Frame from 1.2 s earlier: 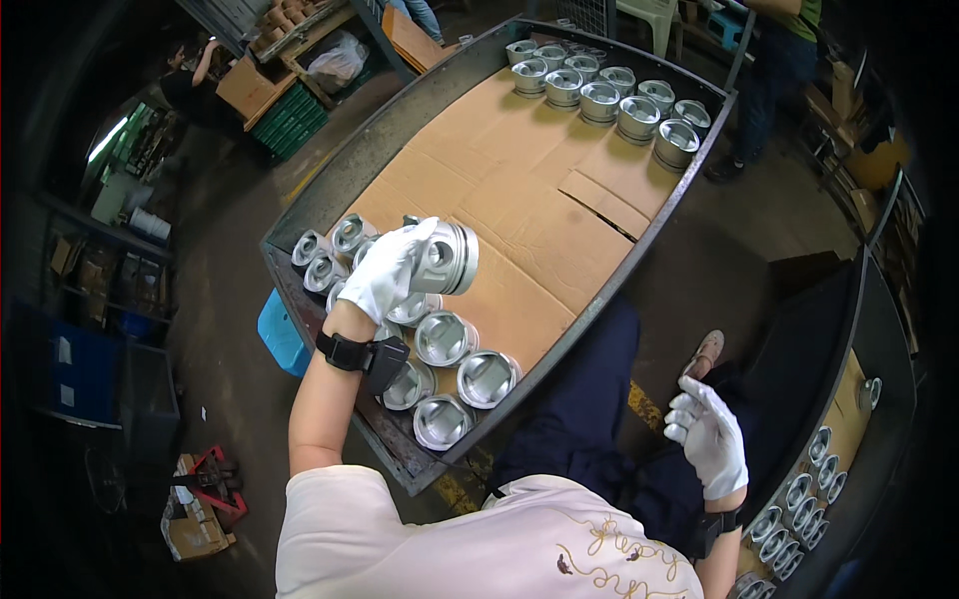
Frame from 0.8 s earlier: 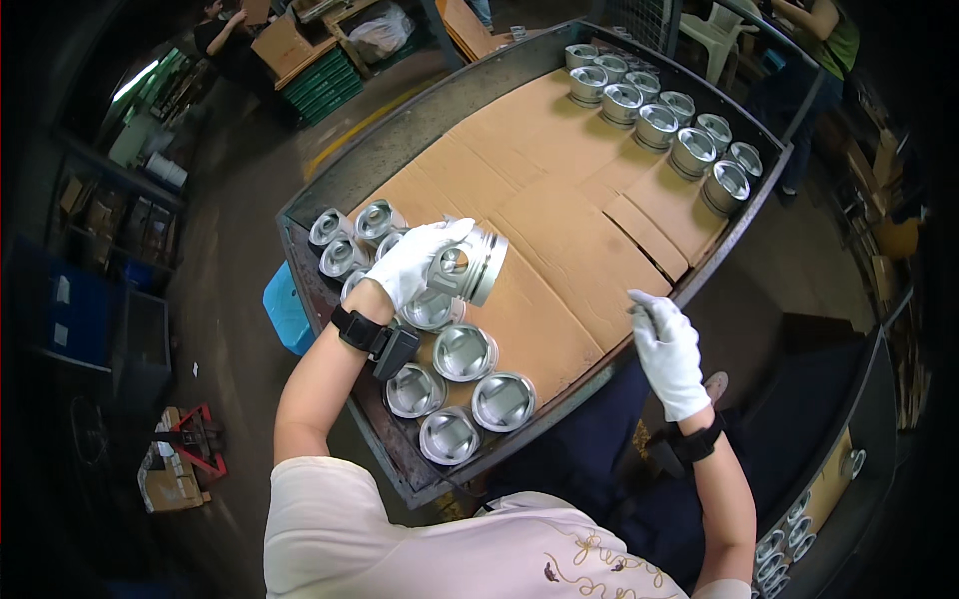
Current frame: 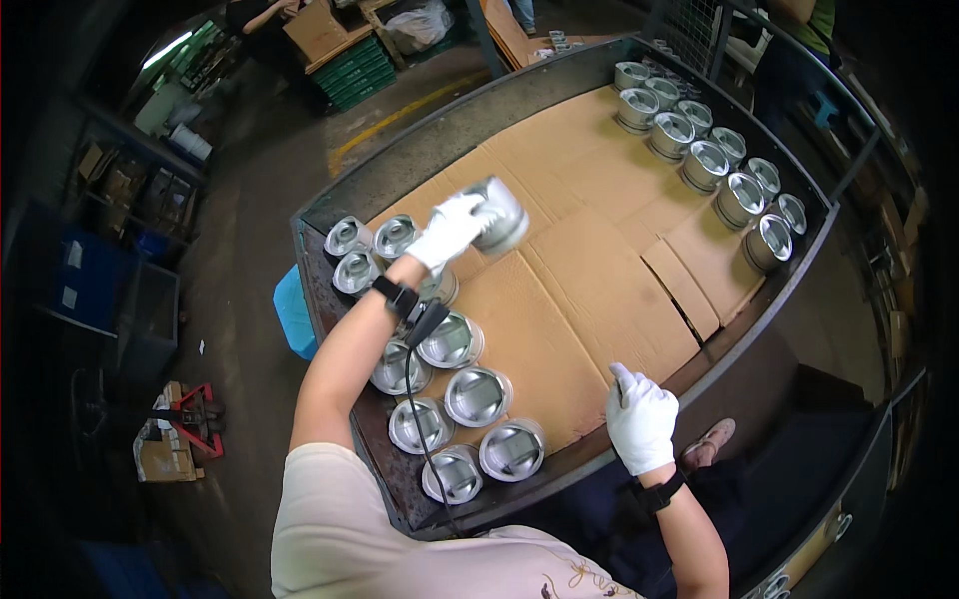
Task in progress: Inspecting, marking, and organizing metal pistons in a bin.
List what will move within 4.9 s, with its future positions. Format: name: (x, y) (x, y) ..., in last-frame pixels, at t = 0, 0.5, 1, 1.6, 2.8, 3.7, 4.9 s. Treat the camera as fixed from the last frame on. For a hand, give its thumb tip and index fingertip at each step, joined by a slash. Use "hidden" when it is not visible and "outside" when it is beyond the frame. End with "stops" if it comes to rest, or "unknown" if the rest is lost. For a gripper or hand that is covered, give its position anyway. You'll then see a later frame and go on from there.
silver metal piston: (496, 216) (377, 203) (371, 221) (369, 205) (380, 201) stops
left hand: (495, 220)/(485, 210) (390, 198)/(382, 193) (419, 192)/(412, 190) (402, 183)/(395, 177) (758, 589)/(773, 579) (685, 457)/(684, 435) (730, 382)/(736, 368)
right hand: (618, 392)/(619, 370) (613, 400)/(613, 380) (607, 391)/(610, 394) (595, 384)/(596, 384) (753, 496)/(768, 486) (767, 534)/(786, 532) (773, 527)/(786, 523)

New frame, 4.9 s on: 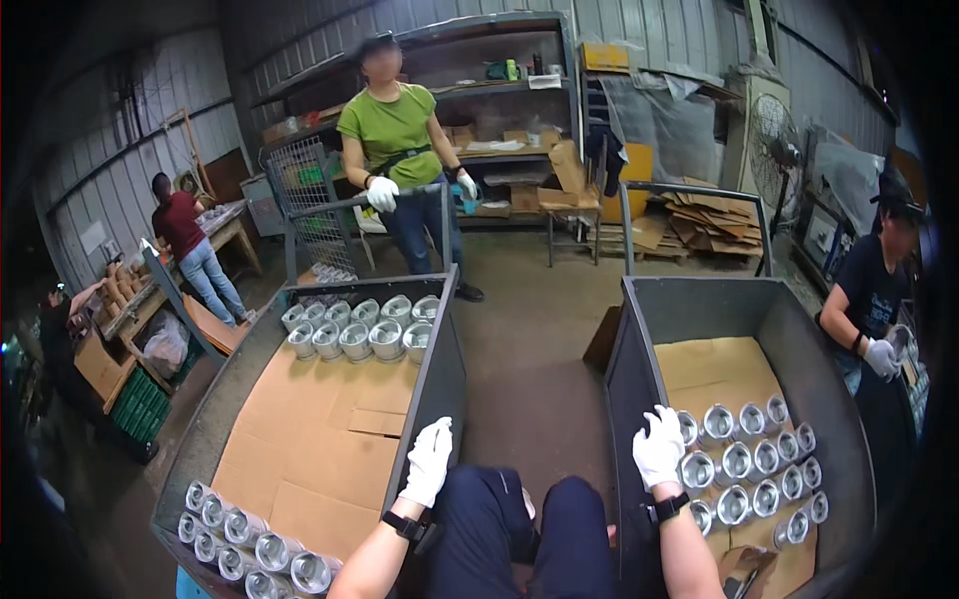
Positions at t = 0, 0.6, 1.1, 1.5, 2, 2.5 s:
left hand: (445, 431)/(446, 420) (453, 438)/(456, 429) (434, 421)/(442, 408) (425, 422)/(435, 411) (420, 426)/(429, 415) (440, 425)/(443, 412)
right hand: (644, 430)/(649, 414) (646, 433)/(651, 416) (644, 419)/(649, 405) (641, 423)/(646, 410) (585, 488)/(585, 480) (597, 501)/(597, 502)

